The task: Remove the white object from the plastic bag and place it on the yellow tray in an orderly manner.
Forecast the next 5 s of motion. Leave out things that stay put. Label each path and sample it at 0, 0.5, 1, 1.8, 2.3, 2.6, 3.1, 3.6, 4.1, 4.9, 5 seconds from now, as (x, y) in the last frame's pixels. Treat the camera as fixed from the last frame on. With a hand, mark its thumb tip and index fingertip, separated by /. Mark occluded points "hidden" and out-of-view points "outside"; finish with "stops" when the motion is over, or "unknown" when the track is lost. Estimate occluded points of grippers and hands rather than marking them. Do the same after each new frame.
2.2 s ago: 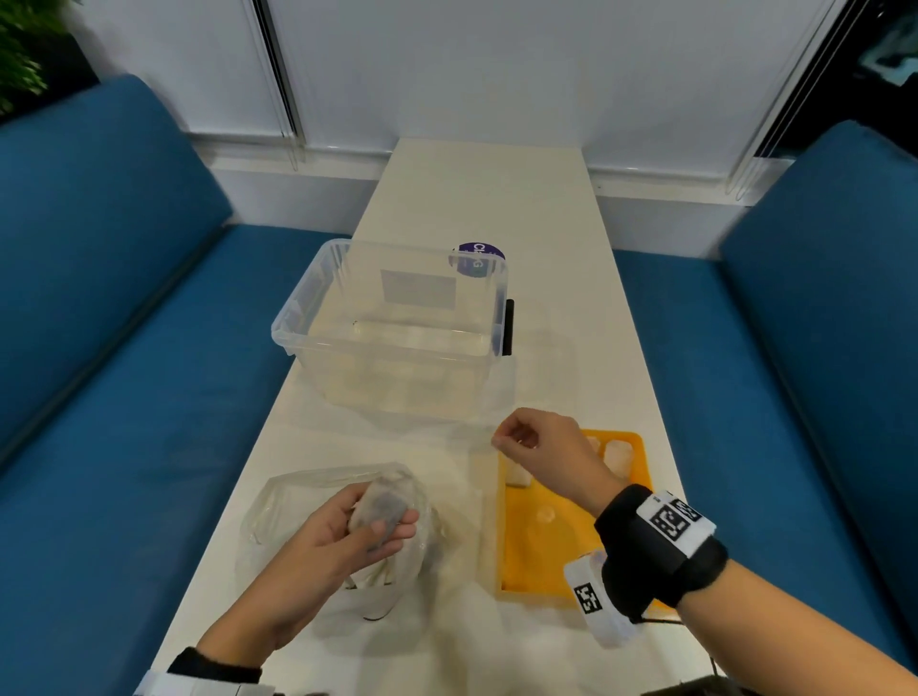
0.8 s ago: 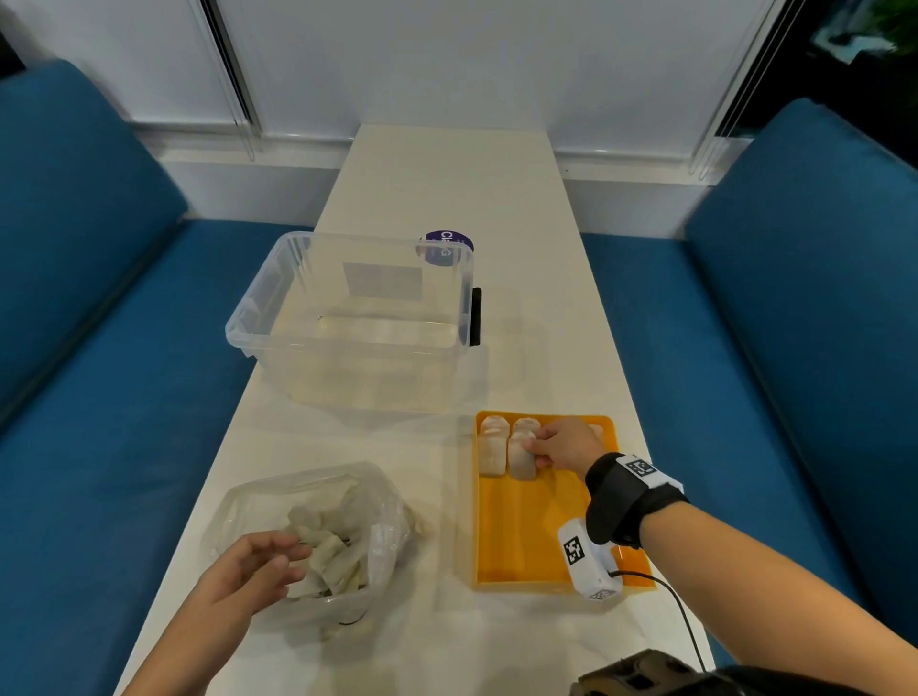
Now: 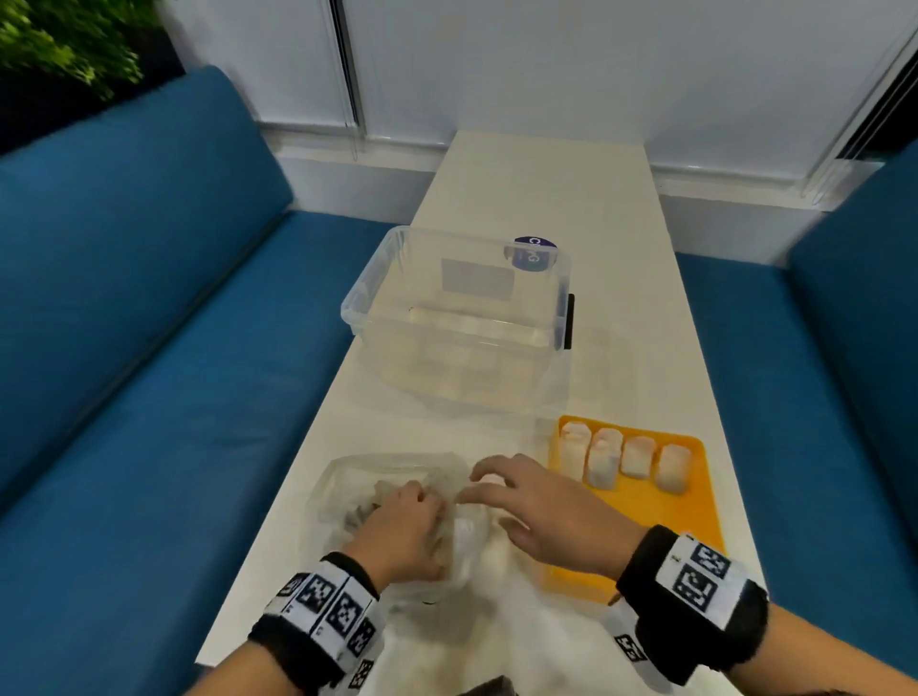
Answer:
clear plastic bag: (394, 524) (410, 527) (416, 523) (425, 515) (423, 529) (425, 521) stops
white tea bag: hidden hidden hidden hidden hidden hidden hidden (468, 464) (535, 473) (632, 499) (650, 484)
white tea bag: hidden hidden hidden hidden (410, 466) (410, 450) (437, 430) (432, 425) (488, 432) (540, 454) (526, 452)
left hand: (446, 559)/(443, 506) (422, 531)/(425, 499) (434, 520)/(440, 476) (425, 516)/(434, 498) (423, 483)/(424, 461) (428, 461)/(440, 461) (457, 442)/(472, 439) (466, 444)/(477, 432) (512, 451)/(527, 435) (566, 471)/(572, 442) (555, 468)/(559, 445)
right hand: (506, 517)/(454, 495) (495, 542)/(503, 551) (474, 523)/(478, 521) (478, 515)/(476, 511) (473, 516)/(468, 511) (458, 484)/(458, 468) (484, 498)/(457, 464) (471, 463)/(481, 450) (527, 474)/(534, 456) (634, 488)/(629, 491) (656, 474)/(658, 475)

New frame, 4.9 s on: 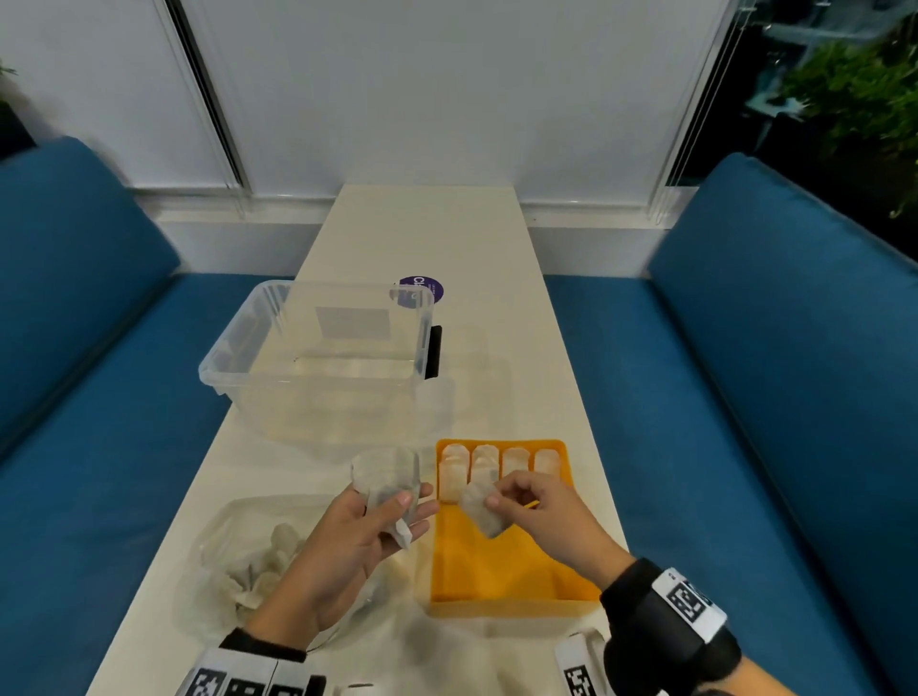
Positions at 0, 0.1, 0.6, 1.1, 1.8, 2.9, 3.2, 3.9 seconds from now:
white tea bag: (483, 507) (504, 489) (515, 480) (517, 478) (508, 464) stops
white tea bag: hidden hidden (327, 484) (344, 478) (404, 494) (516, 469) (545, 478) (546, 479)
white tea bag: (386, 481) (374, 481) (332, 506) (347, 503) (389, 520) (364, 496) (339, 505) (345, 512)
left hand: (409, 492)/(418, 463) (399, 492)/(409, 469) (350, 504)/(363, 487) (365, 500)/(383, 488) (425, 519)/(432, 488) (400, 491)/(405, 502) (365, 500)/(373, 510) (380, 492)/(381, 506)
right hand: (485, 496)/(483, 500) (511, 479)/(511, 480) (526, 467)/(519, 474) (529, 460)/(533, 465) (402, 484)/(405, 473) (525, 462)/(525, 459) (551, 468)/(552, 467) (559, 458)/(554, 455)

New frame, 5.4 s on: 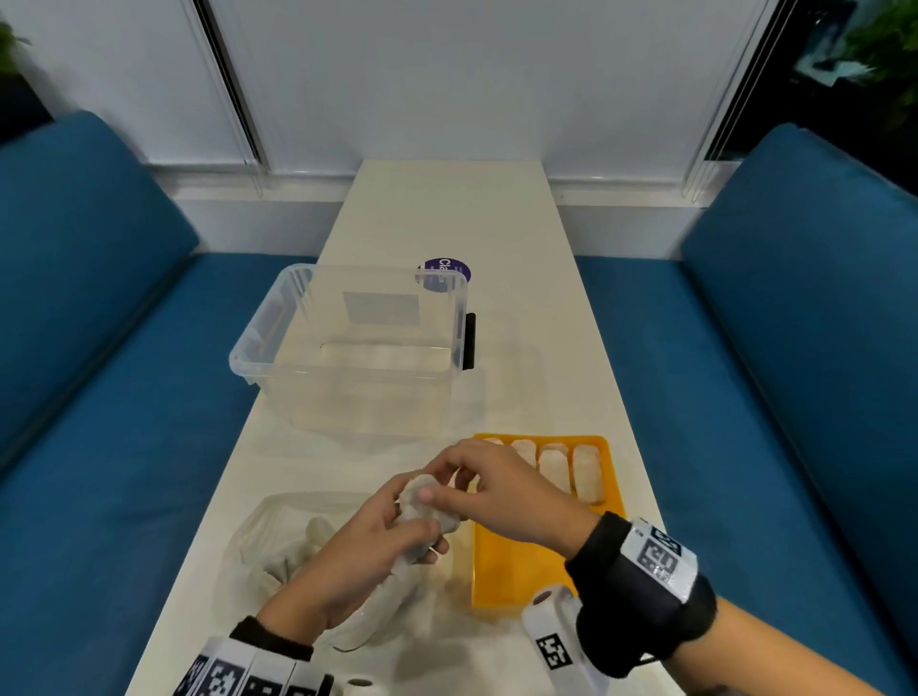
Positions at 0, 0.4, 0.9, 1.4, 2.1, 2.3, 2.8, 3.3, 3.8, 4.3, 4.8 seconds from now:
white tea bag: (423, 499) (493, 459) (487, 487) (489, 488) (486, 487) (476, 486) stops
white tea bag: (412, 542) (357, 562) (346, 560) (353, 555) (354, 546) (375, 535) (412, 525) (489, 499) (519, 484) (520, 489) hidden
left hand: (445, 531)/(451, 479) (385, 523)/(396, 504) (378, 550)/(383, 539) (389, 561)/(393, 537) (383, 545)/(391, 508) (406, 544)/(398, 486) (400, 514)/(389, 491) (409, 511)/(416, 503) (357, 557)/(364, 542) (354, 545)/(358, 531) (388, 587)/(375, 510)
right hand: (416, 488)/(419, 483) (495, 445)/(493, 452) (491, 481)/(495, 483) (496, 483)/(498, 471) (495, 462)/(495, 453) (457, 454)/(457, 453) (424, 518)/(425, 507) (488, 493)/(507, 512) (527, 480)/(532, 486) (527, 484)/(531, 487) (475, 476)/(454, 468)

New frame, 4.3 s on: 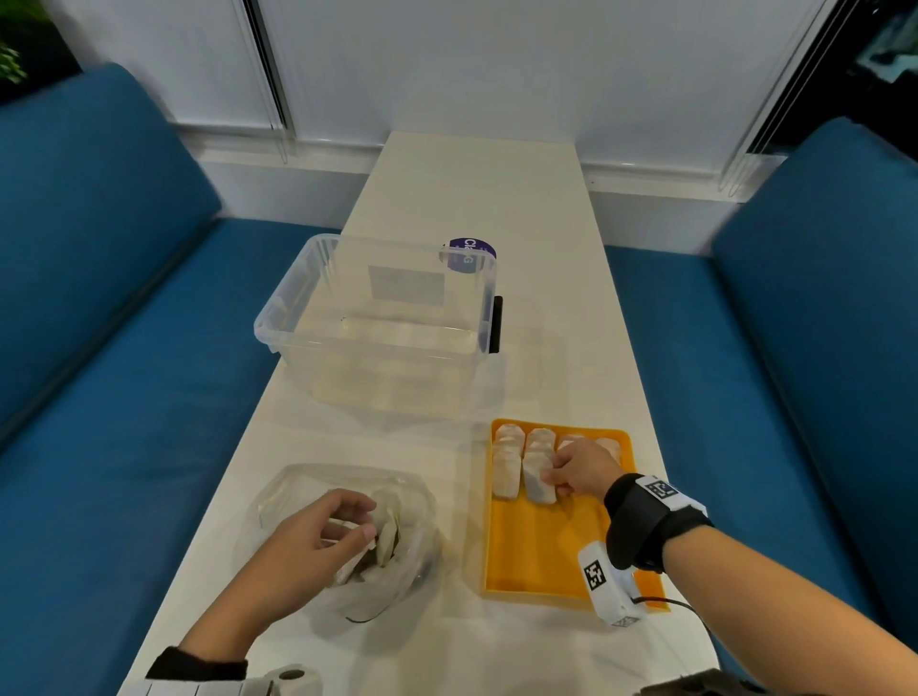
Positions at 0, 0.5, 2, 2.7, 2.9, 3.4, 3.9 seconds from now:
white tea bag: hidden hidden hidden (345, 510) (354, 509) (408, 499) (430, 523)
white tea bag: hidden hidden hidden hidden hidden (404, 529) (407, 548)
left hand: (374, 521)/(379, 507) (403, 564)/(392, 487) (378, 557)/(388, 507) (360, 505)/(375, 500) (395, 501)/(396, 486) (397, 479)/(434, 482) (405, 494)/(441, 499)
right hand: (544, 473)/(548, 477) (496, 461)/(476, 452) (455, 593)/(436, 597) (395, 568)/(392, 536) (372, 514)/(411, 502) (421, 480)/(419, 480) (445, 497)/(449, 477)

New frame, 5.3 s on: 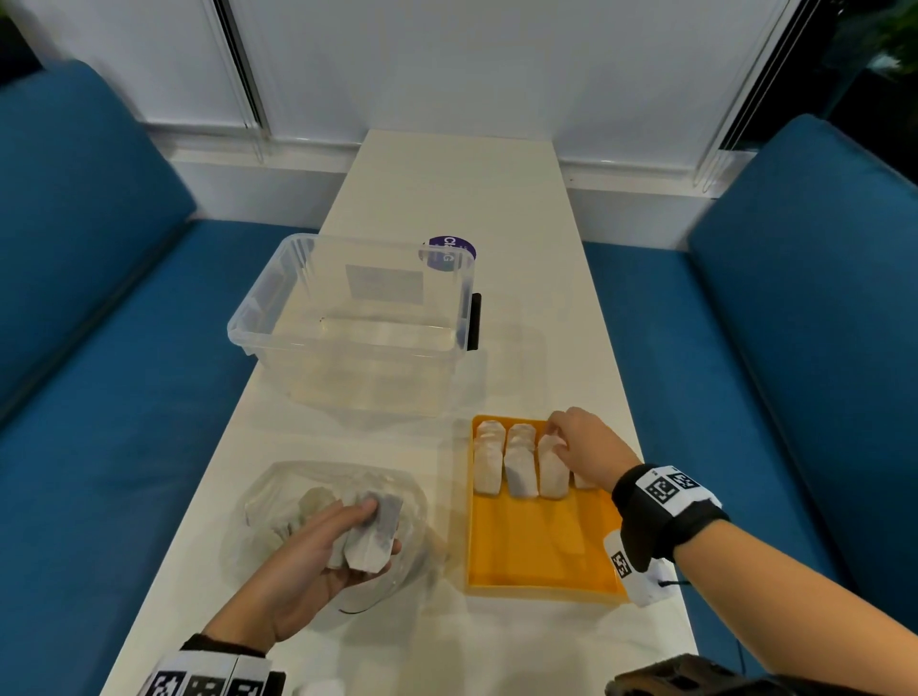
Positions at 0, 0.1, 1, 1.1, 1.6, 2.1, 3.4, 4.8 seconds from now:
white tea bag: (373, 535) (374, 533) (426, 516) (425, 515) (433, 500) (596, 474) (593, 491) (593, 491)
white tea bag: hidden hidden hidden hidden hidden (383, 497) (426, 502) (489, 487)
white tea bag: hidden hidden hidden hidden hidden hidden (421, 534) (358, 531)
white tea bag: hidden hidden hidden hidden (413, 518) (376, 532) (406, 547) (346, 548)
left hand: (374, 502)/(397, 509) (375, 501)/(398, 509) (432, 469)/(458, 465) (433, 459)/(460, 465) (417, 446)/(461, 469) (383, 478)/(417, 507) (438, 499)/(451, 516) (368, 503)/(381, 514)
right hand: (552, 436)/(544, 429) (553, 430)/(546, 427) (443, 526)/(445, 475) (440, 548)/(427, 483) (451, 506)/(443, 498) (602, 452)/(600, 453) (431, 493)/(432, 492) (496, 489)/(506, 497)

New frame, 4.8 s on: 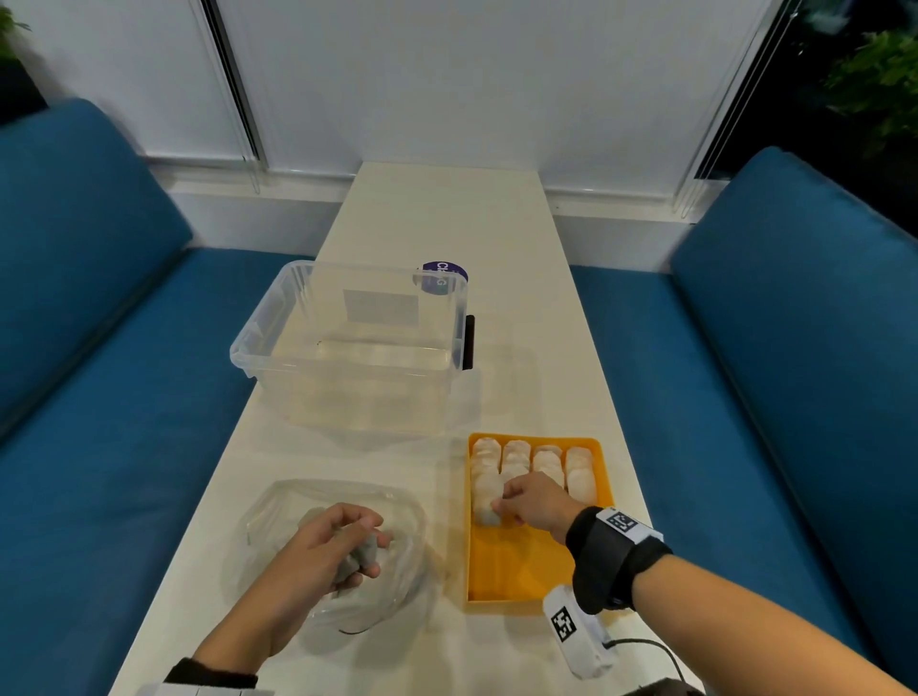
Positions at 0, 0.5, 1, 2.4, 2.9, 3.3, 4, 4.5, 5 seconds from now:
white tea bag: (360, 547) (370, 545) (403, 518) (446, 539) (449, 540) (529, 494) (517, 500) (517, 479) (517, 479)
white tea bag: (349, 564) (355, 562) (383, 550) (389, 525) (388, 532) (353, 549) (365, 544) (401, 542) (429, 527)
left hand: (370, 518)/(382, 529) (382, 516)/(392, 529) (392, 536)/(417, 505) (437, 517)/(432, 520) (436, 524)/(438, 533) (391, 535)/(397, 543) (402, 532)/(409, 527) (441, 574)/(425, 476) (426, 511)/(424, 515)
right hand: (494, 505)/(504, 512) (491, 508)/(494, 504) (440, 495)/(443, 492) (445, 525)/(440, 522) (444, 541)/(459, 546) (530, 498)/(539, 502) (529, 498)/(529, 490) (413, 524)/(403, 507) (425, 519)/(433, 512)

